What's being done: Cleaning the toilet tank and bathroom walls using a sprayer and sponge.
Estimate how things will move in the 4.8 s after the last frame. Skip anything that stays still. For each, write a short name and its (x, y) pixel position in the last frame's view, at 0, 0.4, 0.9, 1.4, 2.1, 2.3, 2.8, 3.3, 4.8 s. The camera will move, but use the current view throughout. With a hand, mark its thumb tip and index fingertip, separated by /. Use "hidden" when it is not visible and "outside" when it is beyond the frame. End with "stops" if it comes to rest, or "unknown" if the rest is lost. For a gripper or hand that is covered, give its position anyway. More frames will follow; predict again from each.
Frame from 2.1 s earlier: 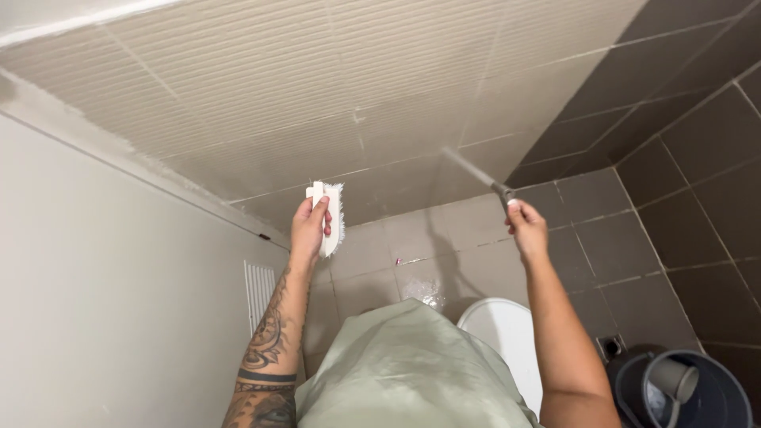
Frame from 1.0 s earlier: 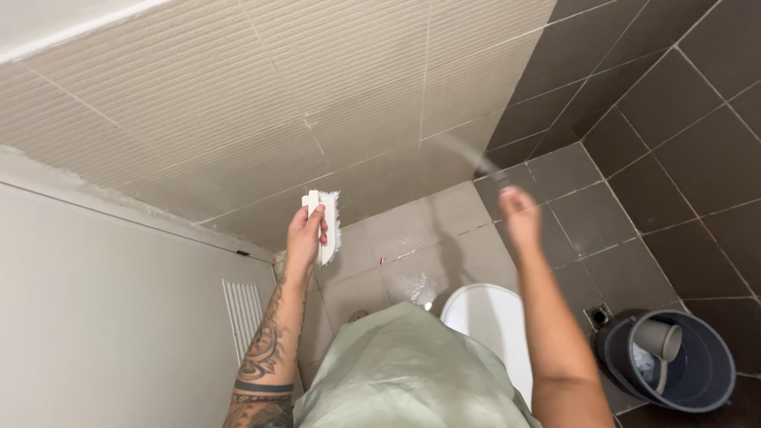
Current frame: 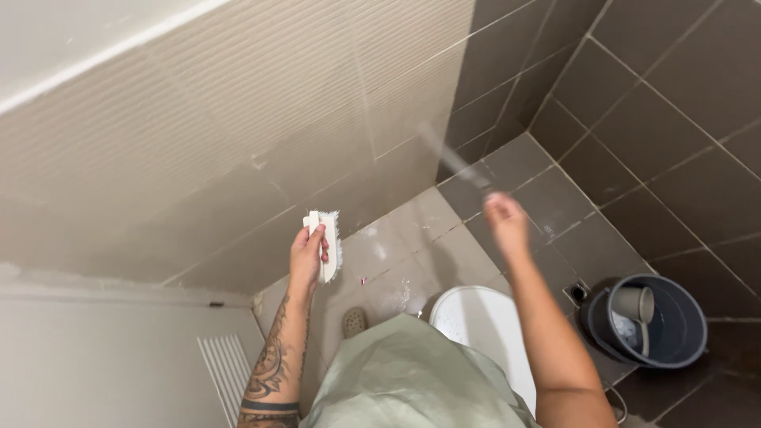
white scrub brush: (326, 245) (348, 228) (424, 255) (520, 332) outside outside outside outside outside
metal bidet sprayer with hose: (491, 196) (503, 214) (510, 297) outside outside outside outside outside hidden
left hand: (320, 225)/(325, 232) (348, 207)/(351, 214) (432, 238)/(435, 243) (535, 320)/(534, 326) outside outside outside outside outside
right hand: (487, 201)/(487, 196) (500, 218)/(503, 215) (503, 298)/(517, 292) outside outside outside outside outside unknown

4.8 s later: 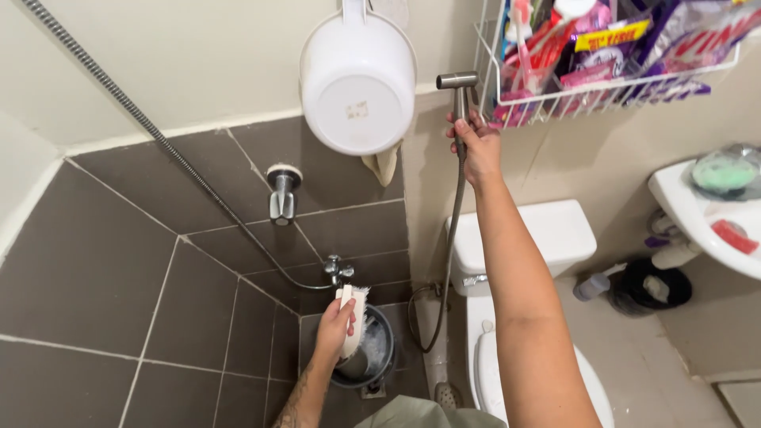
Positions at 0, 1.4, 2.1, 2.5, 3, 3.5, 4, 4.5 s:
white scrub brush: (353, 320) (372, 384) (654, 330) (754, 263) (730, 255) (749, 253) stops
metal bidet sprayer with hose: (460, 101) hidden (469, 179) (469, 179) (469, 179) (469, 179) (469, 179) hidden
red scouring sponge: (735, 235) (735, 235) (735, 235) (735, 235) (735, 235) (735, 235) outside outside
left hand: (352, 300)/(358, 302) (370, 384)/(371, 372) (554, 352)/(559, 316) (629, 334)/(629, 296) (627, 331)/(623, 309) (616, 332)/(614, 319) (617, 330)/(616, 317) (609, 330)/(607, 317)
right hand: (456, 119)/(456, 108) (374, 386)/(374, 370) (643, 346)/(653, 344) (747, 271)/(753, 271) (732, 273)/(731, 269) (722, 271)/(738, 271) (720, 276)/(730, 272) (749, 262)/outside

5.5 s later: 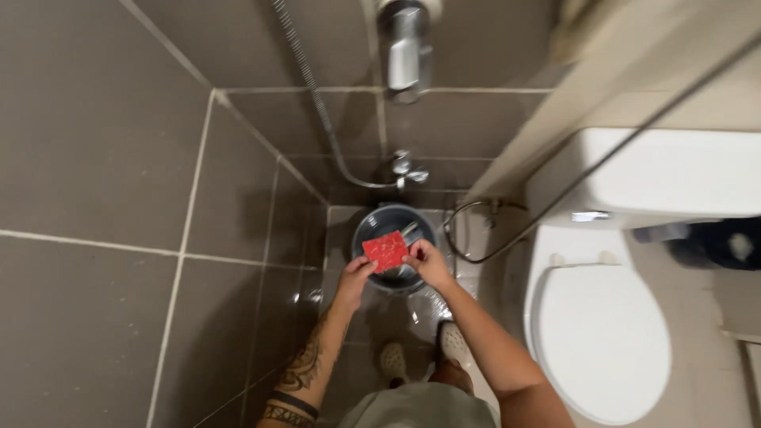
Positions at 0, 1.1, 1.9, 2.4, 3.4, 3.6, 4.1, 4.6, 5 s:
red scouring sponge: (385, 251) (358, 254) (362, 252) (355, 256) (364, 256) (371, 255) (385, 255) (392, 249) (398, 249)
beige plastic water dipper: (408, 232) (376, 256) (406, 243) (394, 239) (392, 255) (393, 260) (427, 233) (421, 219) (419, 252)
left hand: (376, 259)/(376, 257) (352, 266)/(345, 259) (359, 265)/(352, 256) (355, 270)/(348, 261) (361, 270)/(352, 260) (367, 269)/(359, 260) (381, 270)/(376, 262) (389, 262)/(383, 254) (394, 260)/(385, 247)
right hand: (401, 253)/(412, 252) (391, 239)/(398, 233) (411, 265)/(415, 263) (406, 274)/(411, 270) (396, 280)/(396, 281) (408, 287)/(409, 283) (439, 279)/(440, 267) (437, 240)/(440, 238) (426, 274)/(422, 273)

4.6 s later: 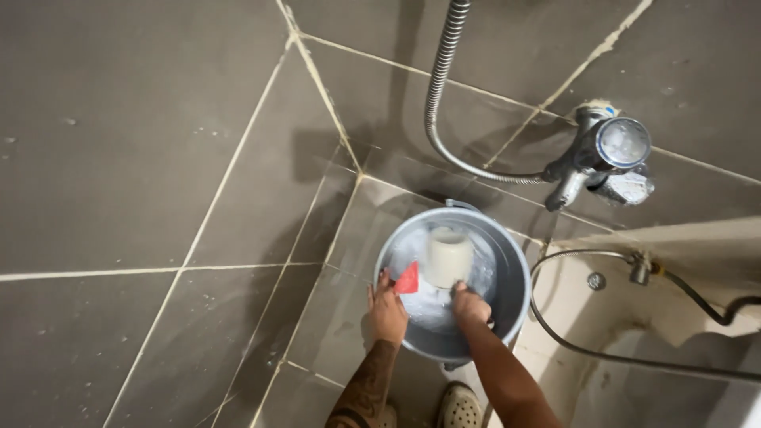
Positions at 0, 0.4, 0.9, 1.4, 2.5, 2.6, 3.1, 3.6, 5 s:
red scouring sponge: (407, 279) (419, 286) (467, 226) (750, 205) outside outside outside outside outside
beige plastic water dipper: (449, 258) (429, 293) (470, 247) (527, 210) outside outside outside outside outside
left hand: (397, 294)/(394, 282) (406, 296)/(402, 276) (438, 261)/(434, 256) (562, 242)/(551, 177) outside outside outside outside outside
right hand: (458, 291)/(460, 289) (426, 321)/(422, 318) (470, 316)/(467, 300) (498, 308)/(499, 314) outside outside outside outside outside

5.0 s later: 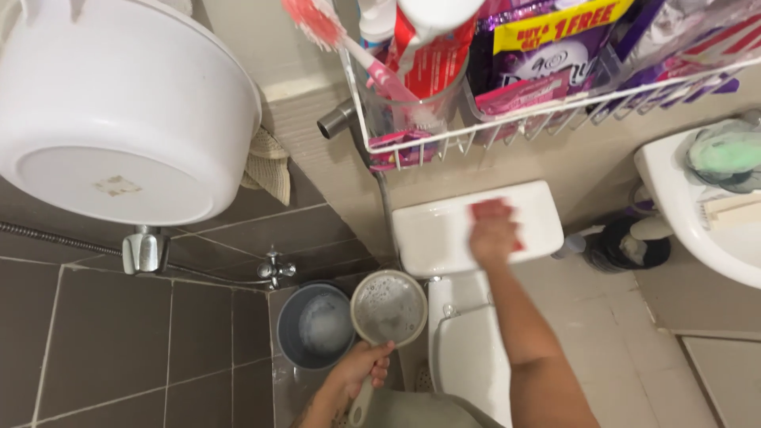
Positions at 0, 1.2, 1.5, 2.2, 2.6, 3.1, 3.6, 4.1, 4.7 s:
red scouring sponge: (493, 221) (426, 258) (426, 258) (499, 222) (451, 221) (447, 223) (427, 224) (431, 235) (489, 229)
beige plastic water dipper: (389, 309) (375, 306) (372, 302) (389, 262) (411, 239) (389, 276) (376, 297) (358, 306) (379, 329)
left hand: (391, 342)/(381, 354) (384, 347)/(378, 350) (382, 338)/(371, 343) (394, 293)/(388, 303) (415, 269)/(410, 284) (388, 309)/(380, 321) (376, 335)/(370, 346) (355, 343)/(347, 353) (364, 370)/(366, 363)
right hand: (479, 222)/(486, 207) (384, 321)/(370, 309) (373, 292)/(367, 283) (480, 225)/(485, 202) (432, 243)/(438, 214) (447, 232)/(438, 211) (413, 240)/(408, 218) (414, 255)/(409, 234) (476, 243)/(480, 241)

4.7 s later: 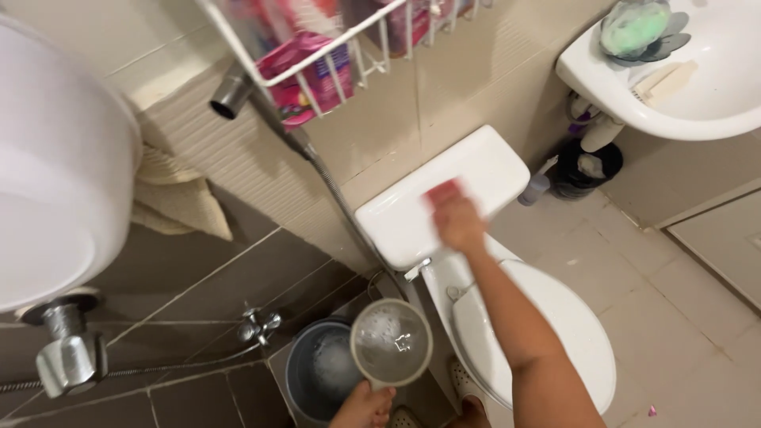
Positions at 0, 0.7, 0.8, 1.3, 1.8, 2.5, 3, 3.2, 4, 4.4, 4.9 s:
red scouring sponge: (445, 199) (531, 286) (529, 307) (533, 311) (465, 220) (473, 225) (474, 229) (452, 242) (436, 248) (452, 235) (541, 291)
beige plastic water dipper: (390, 342) (510, 320) (529, 324) stops
left hand: (395, 390)/(394, 382) (513, 353)/(508, 352) (521, 354)/(517, 355) (484, 277)/(483, 265) (430, 217)/(432, 193) (430, 217)/(431, 193) (433, 222)/(435, 197) (435, 220)/(437, 195) stops
right hand: (440, 217)/(443, 214) (543, 282)/(533, 282) (540, 299)/(533, 298) (547, 306)/(537, 297) (462, 222)/(477, 210) (478, 222)/(482, 212) (475, 233)/(474, 221) (456, 245)/(455, 235) (440, 248)/(422, 225) (457, 237)/(451, 223) (552, 289)/(544, 273)

